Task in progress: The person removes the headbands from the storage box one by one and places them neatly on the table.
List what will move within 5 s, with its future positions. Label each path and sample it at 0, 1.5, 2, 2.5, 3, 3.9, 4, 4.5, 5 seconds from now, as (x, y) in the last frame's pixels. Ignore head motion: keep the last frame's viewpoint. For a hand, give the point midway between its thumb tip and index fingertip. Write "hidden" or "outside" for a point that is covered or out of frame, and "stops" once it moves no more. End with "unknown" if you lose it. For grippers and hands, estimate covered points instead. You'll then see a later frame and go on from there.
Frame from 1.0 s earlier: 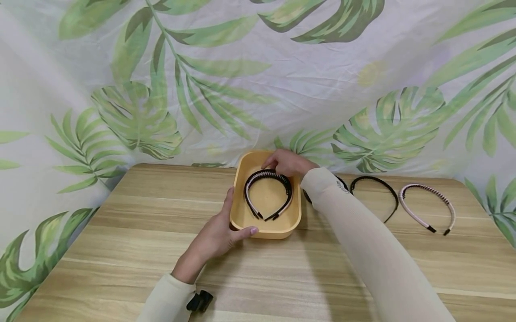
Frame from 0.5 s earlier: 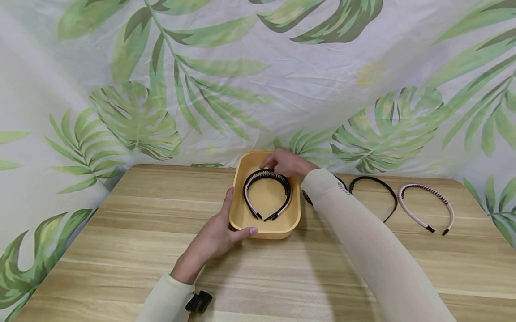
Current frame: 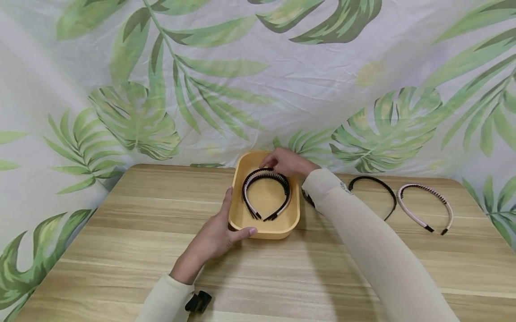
black toothed headband: (266, 192) (265, 192) (265, 191) (268, 191) (275, 193) (292, 198) (295, 199) (311, 209) (321, 220)
right hand: (260, 169) (260, 167) (260, 165) (261, 163) (269, 165) (285, 168) (288, 169) (304, 179) (313, 187)

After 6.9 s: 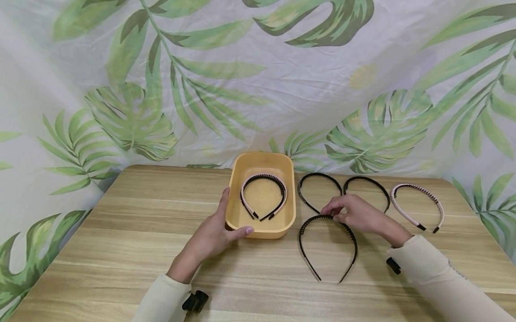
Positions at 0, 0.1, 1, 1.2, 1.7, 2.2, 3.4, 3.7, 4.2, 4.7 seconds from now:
right hand: (316, 215) (315, 216) (315, 216) (314, 217) (313, 217) (313, 217) (309, 211) (306, 208) (302, 204) (297, 199)

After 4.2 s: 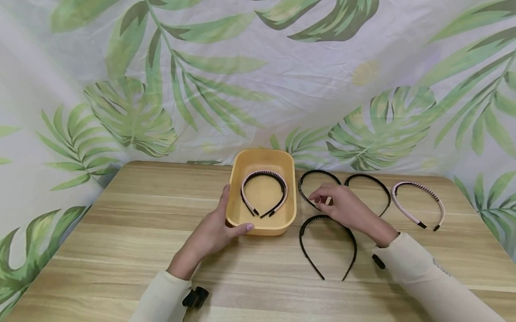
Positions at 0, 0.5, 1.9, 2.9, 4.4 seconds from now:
right hand: (302, 201) (297, 197) (276, 179) (266, 167) (254, 166)

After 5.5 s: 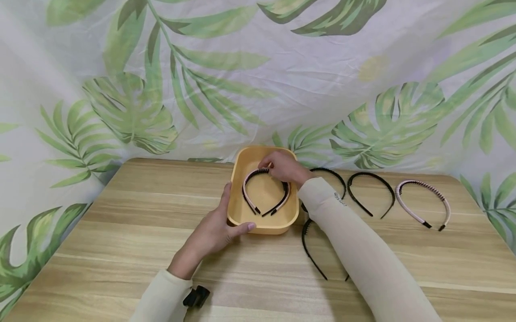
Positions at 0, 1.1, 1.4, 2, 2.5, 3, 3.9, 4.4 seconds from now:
pink headband with black teeth: (266, 191) (263, 193) (262, 192) (262, 191) (262, 190) (261, 189) (268, 185) (281, 187)
right hand: (256, 169) (255, 169) (254, 168) (255, 169) (254, 167) (255, 164) (262, 158) (276, 159)

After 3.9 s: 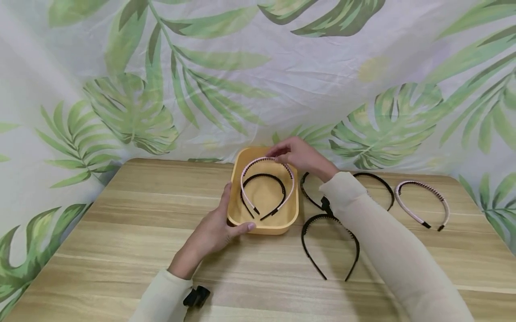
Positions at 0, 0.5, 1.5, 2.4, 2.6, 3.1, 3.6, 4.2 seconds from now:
pink headband with black teeth: (268, 185) (281, 187) (321, 207) (356, 226) (363, 230) (379, 241) (387, 248) (393, 250)
right hand: (261, 158) (275, 159) (311, 174) (342, 191) (348, 196) (359, 208) (366, 214) (370, 217)

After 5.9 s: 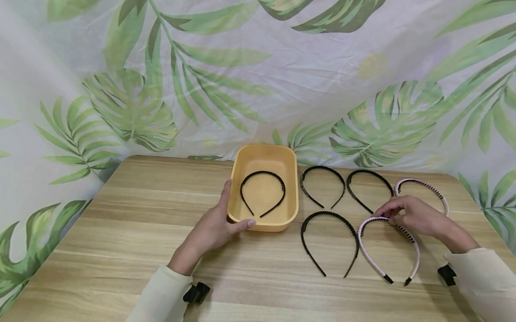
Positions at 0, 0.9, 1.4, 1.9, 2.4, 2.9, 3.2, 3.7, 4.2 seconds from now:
right hand: (370, 218) (367, 209) (358, 202) (345, 196) (331, 189) (317, 184) (308, 179) (293, 173) (275, 171)

